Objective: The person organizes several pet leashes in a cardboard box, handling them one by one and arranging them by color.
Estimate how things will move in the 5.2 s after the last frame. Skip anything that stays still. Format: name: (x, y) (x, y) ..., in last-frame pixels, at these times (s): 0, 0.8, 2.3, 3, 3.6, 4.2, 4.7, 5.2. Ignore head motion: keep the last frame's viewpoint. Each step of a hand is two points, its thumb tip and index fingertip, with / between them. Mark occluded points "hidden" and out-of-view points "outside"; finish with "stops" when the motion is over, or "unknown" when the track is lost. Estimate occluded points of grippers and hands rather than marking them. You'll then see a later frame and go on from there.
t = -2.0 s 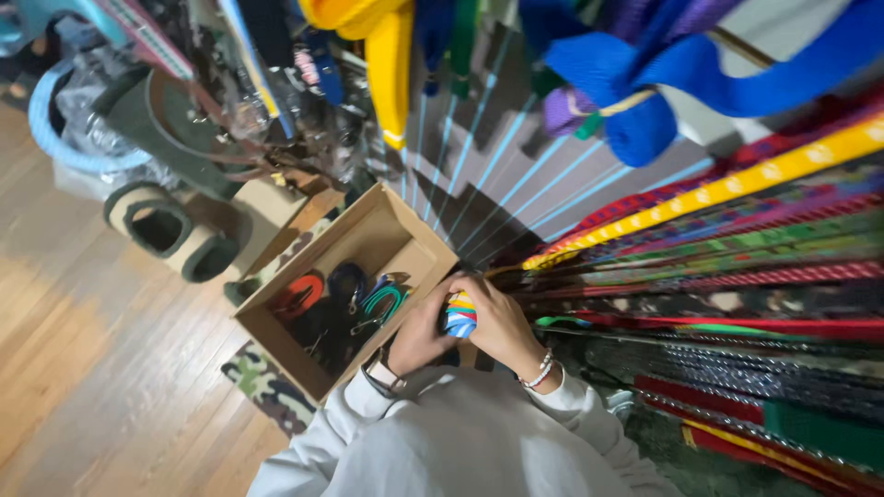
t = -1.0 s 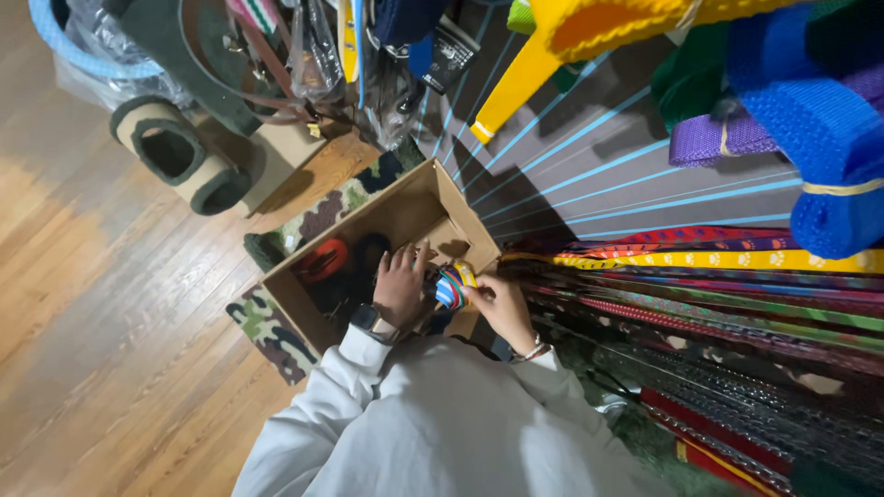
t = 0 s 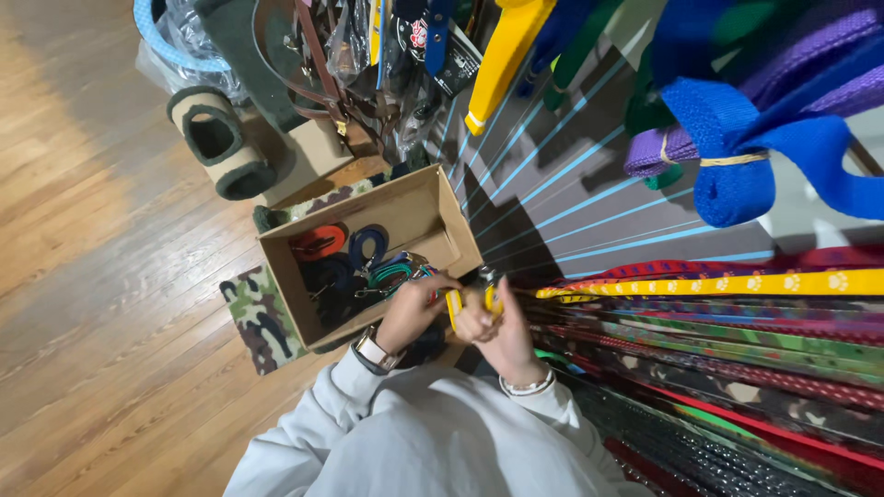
yellow leash: (470, 301) (433, 304) (446, 254) (467, 250) (436, 256) (459, 233) (434, 260) (447, 244)
left hand: (452, 301)/(463, 288) (424, 308)/(422, 292) (424, 268)/(420, 263) (459, 287)/(451, 306) (423, 223)/(444, 209) (459, 296)/(434, 273) (426, 246)/(423, 250) (413, 271)/(411, 273)
right hand: (508, 277)/(491, 323) (459, 278)/(429, 281) (479, 221)/(443, 241) (494, 211)/(458, 245) (457, 237)/(425, 281) (486, 197)/(450, 221) (462, 222)/(424, 278) (483, 211)/(452, 223)

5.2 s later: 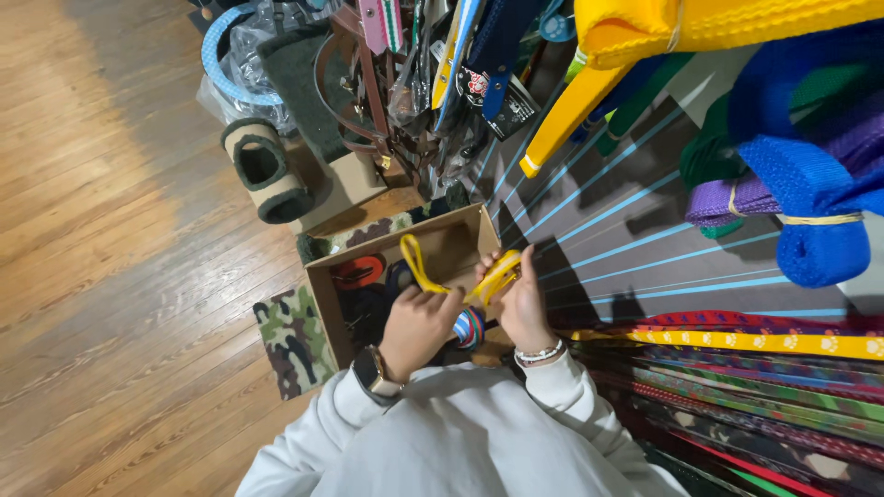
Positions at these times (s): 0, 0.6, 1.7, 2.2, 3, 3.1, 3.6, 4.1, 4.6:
yellow leash: (492, 276) (471, 285) (432, 278) (402, 270) (404, 266) (408, 254) (407, 261) (408, 252) (411, 252)
left hand: (458, 301)/(455, 303) (464, 308)/(477, 287) (456, 317)/(442, 254) (391, 274)/(399, 259) (388, 296)/(354, 276) (380, 312)/(366, 291) (389, 333)/(383, 324) (400, 338)/(386, 315) (419, 304)/(401, 266)
right hand: (528, 244)/(495, 255) (497, 260)/(459, 299) (427, 328)/(435, 316) (406, 309)/(406, 283) (431, 285)/(421, 271) (432, 270)/(424, 257) (440, 282)/(433, 268) (435, 269)/(434, 266) (437, 270)/(437, 266)

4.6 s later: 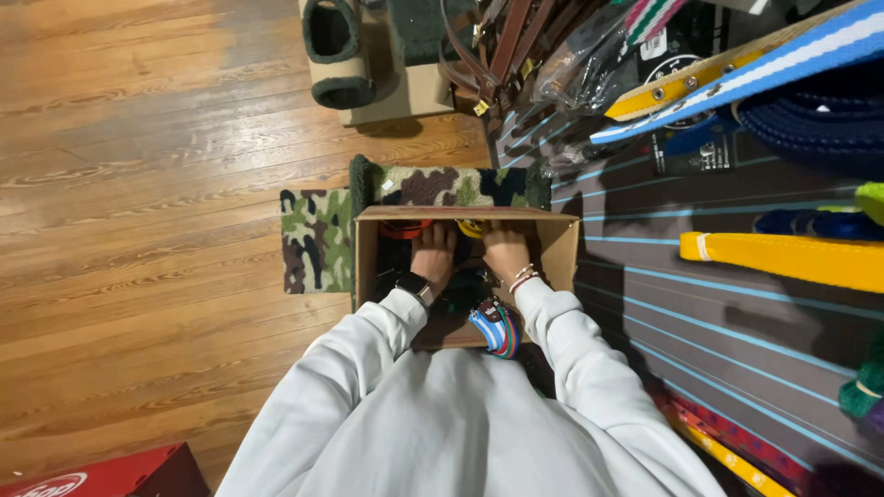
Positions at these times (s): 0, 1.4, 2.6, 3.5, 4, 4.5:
yellow leash: (472, 228) (462, 231) (477, 262) stops
blue, red and green striped leash: (510, 333) (510, 333) (527, 325) (524, 332) (520, 305) (547, 317)
navy blue leash: (449, 248) (458, 264) (470, 292) stops
left hand: (453, 270)/(450, 226) (446, 268)/(444, 251) (522, 373)/(529, 326) (509, 320)/(524, 317) (522, 288)/(534, 272) (505, 360)/(495, 342)
right hand: (488, 250)/(489, 245) (484, 241)/(485, 230) (535, 302)/(533, 295) (574, 336)/(548, 370) (522, 296)/(492, 311) (597, 289)/(561, 293)

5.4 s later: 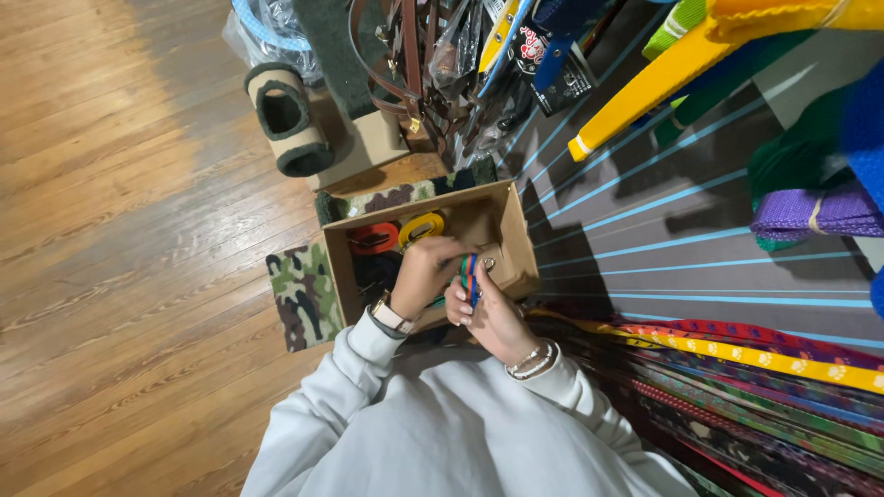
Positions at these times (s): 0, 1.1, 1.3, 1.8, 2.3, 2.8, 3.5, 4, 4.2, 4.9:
blue, red and green striped leash: (471, 277) (488, 279) (484, 285) (501, 265) (483, 276) (493, 283) (488, 275) (492, 270) (483, 280) (473, 276)
left hand: (467, 258)/(477, 249) (483, 335)/(466, 331) (472, 277)/(467, 280) (467, 292)/(468, 287) (473, 302)/(463, 299) (479, 329)/(454, 339) (459, 292)/(460, 292) (482, 308)/(472, 312) (476, 276)/(464, 281) (451, 290)/(491, 277)
right hand: (482, 259)/(461, 296) (498, 250)/(477, 286) (495, 258)/(473, 293) (530, 236)/(499, 247) (499, 239)/(472, 272) (515, 240)/(487, 273) (510, 244)/(476, 252) (515, 240)/(479, 265) (501, 258)/(468, 292) (500, 249)/(461, 251)

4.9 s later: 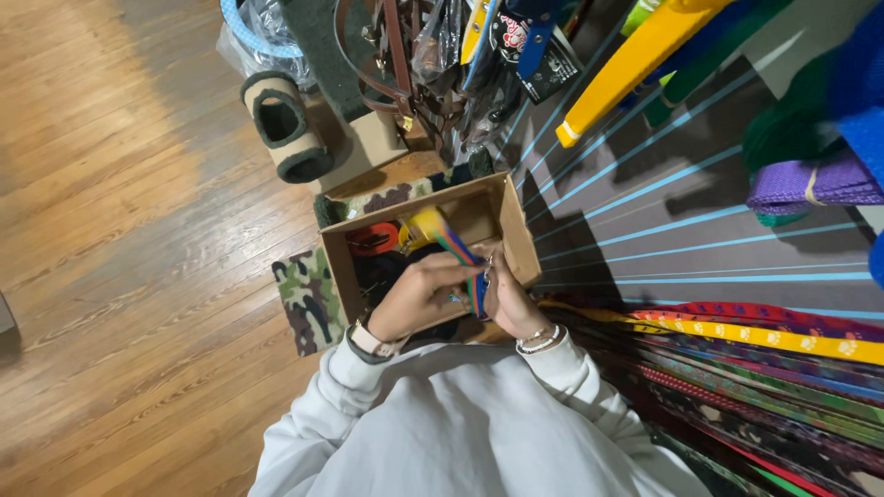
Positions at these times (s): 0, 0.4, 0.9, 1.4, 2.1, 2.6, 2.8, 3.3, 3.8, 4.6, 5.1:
blue, red and green striped leash: (471, 269) (483, 270) (472, 271) (476, 274) (446, 266) (437, 265) (442, 256) (458, 218) (454, 223) (457, 216) (462, 211)
left hand: (448, 285)/(486, 269) (443, 307)/(463, 308) (479, 317)/(474, 231) (481, 307)/(480, 245) (471, 295)/(476, 265) (441, 293)/(463, 269) (434, 262)/(459, 259) (408, 306)/(399, 287) (406, 302)/(398, 288) stops
right hand: (497, 240)/(458, 246) (470, 258)/(465, 238) (458, 307)/(447, 283) (449, 302)/(446, 276) (438, 285)/(460, 233) (444, 291)/(438, 245) (460, 274)/(453, 244) (472, 236)/(467, 206) (469, 236)/(463, 219) (469, 231)/(460, 217) (478, 258)/(483, 250)

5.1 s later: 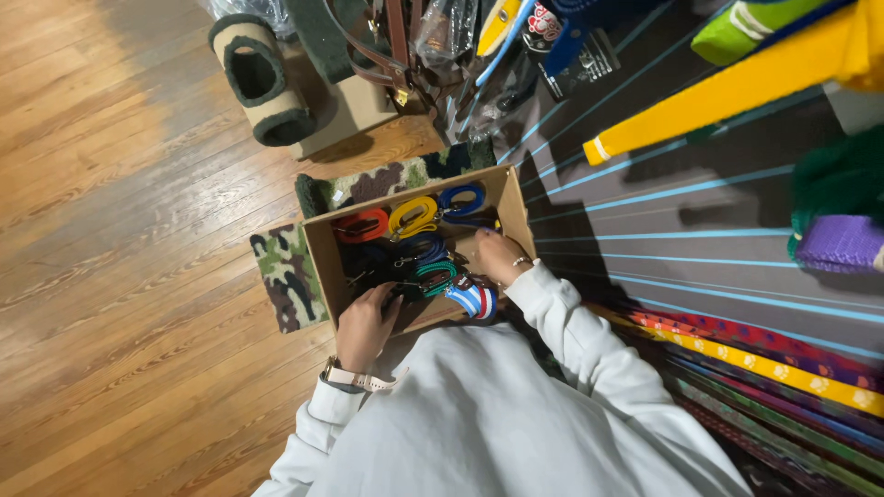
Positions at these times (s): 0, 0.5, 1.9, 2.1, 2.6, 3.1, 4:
red, white and blue striped leash: (483, 301) (483, 301) (483, 301) (483, 301) (483, 301) (483, 301) (474, 281)
right hand: (475, 253)/(481, 244) (463, 220)/(483, 196) (468, 227)/(458, 194) (464, 226)/(463, 191) (463, 212)/(458, 194) (457, 279)/(475, 281) (472, 285)/(485, 258)

